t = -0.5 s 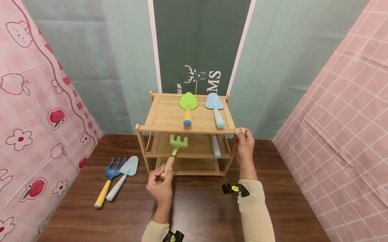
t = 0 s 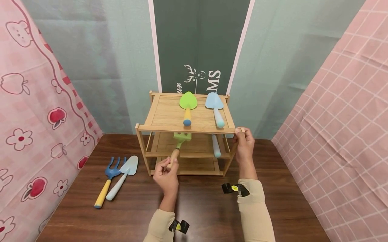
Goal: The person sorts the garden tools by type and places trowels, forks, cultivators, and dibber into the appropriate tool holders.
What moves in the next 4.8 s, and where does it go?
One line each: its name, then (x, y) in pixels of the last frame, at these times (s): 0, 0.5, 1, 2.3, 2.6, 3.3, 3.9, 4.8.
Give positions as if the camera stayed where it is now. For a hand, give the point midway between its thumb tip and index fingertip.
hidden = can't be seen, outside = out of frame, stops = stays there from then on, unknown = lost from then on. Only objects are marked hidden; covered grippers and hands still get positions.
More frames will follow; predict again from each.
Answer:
green hand rake with wooden handle: (178, 148) (181, 143) (184, 139) (187, 139) (188, 140) stops
left hand: (176, 162) (180, 154) (183, 149) (192, 149) (194, 152) (195, 153) (195, 154) (191, 167)

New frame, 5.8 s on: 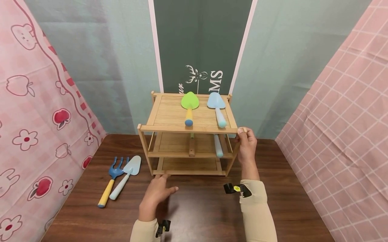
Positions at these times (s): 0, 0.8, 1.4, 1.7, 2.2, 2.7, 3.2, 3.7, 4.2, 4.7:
left hand: (177, 183) (163, 187) (156, 187) (147, 187) (135, 187) (127, 188) (125, 187) (125, 190) (125, 193) (123, 185)

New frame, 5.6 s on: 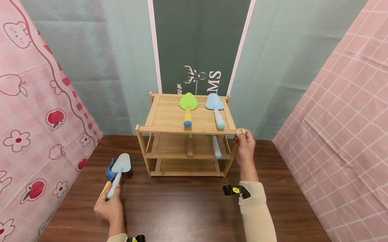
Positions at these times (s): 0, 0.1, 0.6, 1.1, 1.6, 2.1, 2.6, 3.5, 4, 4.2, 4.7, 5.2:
pale blue trowel: (119, 174) (119, 174) (116, 173) (113, 168) (114, 163) (115, 155) (118, 146) (128, 136) (133, 131) (137, 129) (143, 126) (150, 118)
left hand: (114, 186) (114, 186) (111, 186) (106, 185) (107, 181) (107, 173) (111, 166) (119, 155) (125, 147) (130, 145) (137, 139) (143, 128)

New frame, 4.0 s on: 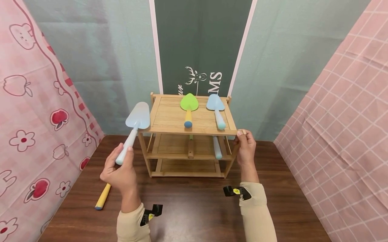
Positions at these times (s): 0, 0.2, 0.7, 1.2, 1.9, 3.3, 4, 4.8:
pale blue trowel: (134, 131) (138, 130) (144, 126) (150, 119) (156, 113) (161, 110) stops
left hand: (126, 147) (130, 145) (137, 140) (144, 129) (151, 116) (161, 115) (162, 120) (157, 137)

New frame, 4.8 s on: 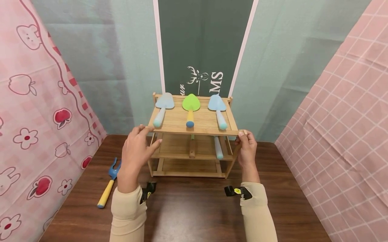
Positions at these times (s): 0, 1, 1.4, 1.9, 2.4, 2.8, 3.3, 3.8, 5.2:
left hand: (159, 136) (149, 158) (147, 169) (142, 179) (135, 186) (127, 190) (114, 192) (111, 195) (106, 197)

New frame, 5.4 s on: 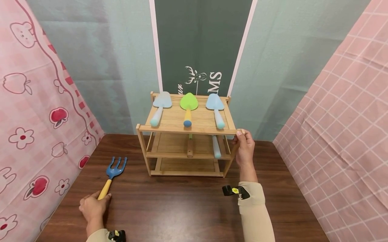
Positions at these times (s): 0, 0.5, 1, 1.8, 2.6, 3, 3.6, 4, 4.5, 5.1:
blue garden fork with yellow handle: (109, 180) (109, 179) (107, 178) (106, 180) (112, 180) (114, 179) (119, 179) (123, 180) (125, 182) (128, 183)
left hand: (103, 197) (102, 194) (100, 189) (102, 193) (111, 195) (113, 195) (119, 197) (123, 198) (125, 201) (128, 205)

